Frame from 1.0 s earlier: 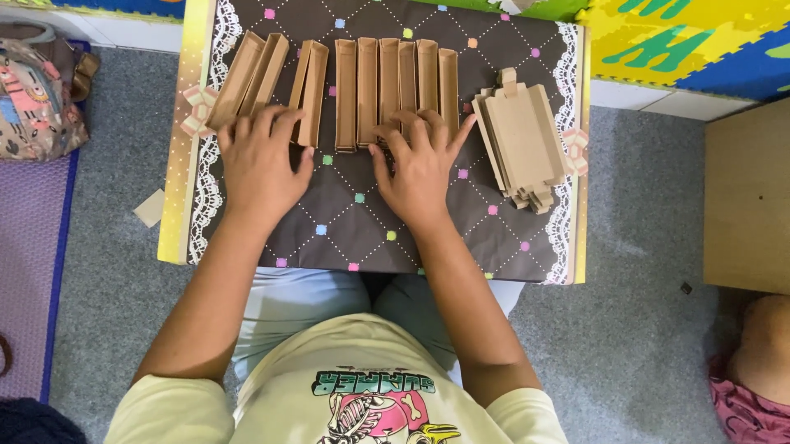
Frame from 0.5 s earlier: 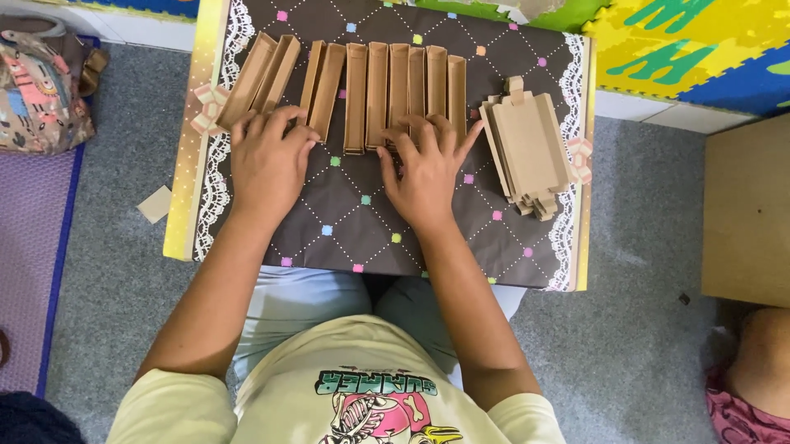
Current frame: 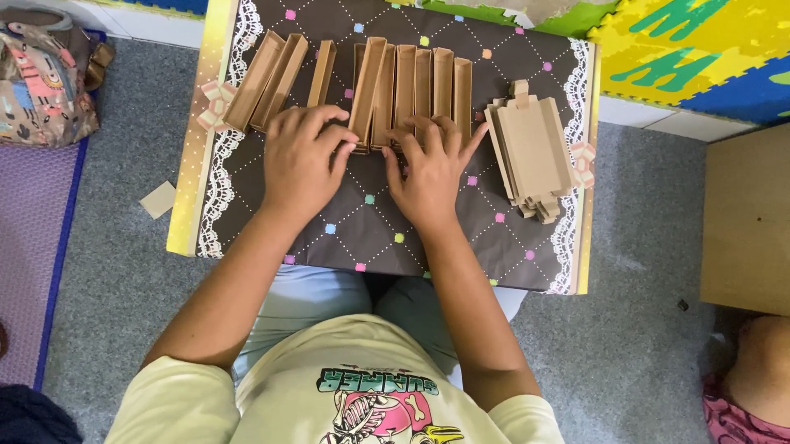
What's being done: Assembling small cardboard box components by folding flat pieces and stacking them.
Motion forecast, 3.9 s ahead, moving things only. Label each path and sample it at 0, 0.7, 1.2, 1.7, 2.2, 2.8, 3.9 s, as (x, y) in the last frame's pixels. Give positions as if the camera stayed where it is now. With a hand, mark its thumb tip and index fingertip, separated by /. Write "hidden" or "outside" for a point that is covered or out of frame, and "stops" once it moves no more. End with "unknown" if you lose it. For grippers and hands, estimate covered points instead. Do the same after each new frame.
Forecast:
narrow folded cardboard tray: (321, 79) (321, 85) (329, 62) (388, 90) (361, 91) stops
narrow folded cardboard tray: (279, 81) (279, 81) (279, 81) (279, 81) (279, 81) (297, 83) (433, 80)
narrow folded cardboard tray: (254, 80) (254, 80) (254, 80) (254, 80) (254, 80) (275, 77) (423, 99)
left hand: (352, 142)/(348, 140) (316, 143)/(317, 129) (323, 120)/(315, 89) (386, 160)/(385, 118) (353, 154)/(372, 115) (287, 125)/(280, 106) (413, 160)/(421, 133)
right hand: (388, 146)/(393, 138) (387, 146)/(393, 140) (388, 143)/(393, 127) (391, 146)/(399, 108) (406, 148)/(396, 118) (412, 145)/(399, 119) (413, 146)/(444, 100)

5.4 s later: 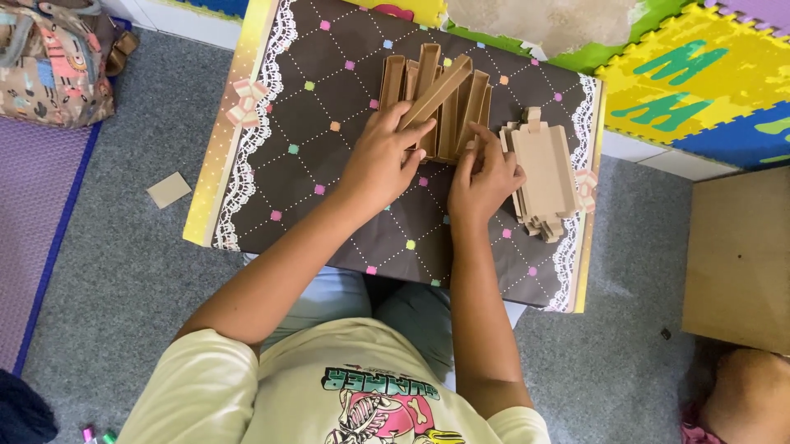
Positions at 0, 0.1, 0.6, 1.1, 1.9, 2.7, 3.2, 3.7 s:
narrow folded cardboard tray: (390, 94) (390, 94) (390, 94) (390, 94) (381, 95) (351, 91) stops
narrow folded cardboard tray: (409, 88) (409, 88) (409, 88) (409, 88) (400, 111) (369, 108) (368, 106) (366, 98)
narrow folded cardboard tray: (470, 111) (471, 110) (474, 111) (481, 108) (469, 113) (442, 109) stops
narrow folded cardboard tray: (434, 95) (435, 95) (408, 80) (431, 96) (417, 109) (387, 105) (385, 106) (385, 98)
row of folded cardboard trays: (439, 113) (439, 113) (439, 113) (439, 113) (427, 114) (397, 111) stops
left hand: (417, 152)/(432, 123) (423, 152)/(436, 124) (424, 140)/(421, 105) (479, 158)/(478, 109) (408, 173)/(390, 97) (390, 168)/(360, 93) (383, 164)/(361, 93) (374, 148)/(385, 146)
right hand: (473, 147)/(469, 128) (474, 146)/(469, 130) (475, 141)/(477, 124) (476, 140)/(489, 115) (455, 140)/(463, 112) (391, 171)/(429, 111) (402, 164)/(441, 109) (397, 163)/(432, 106)

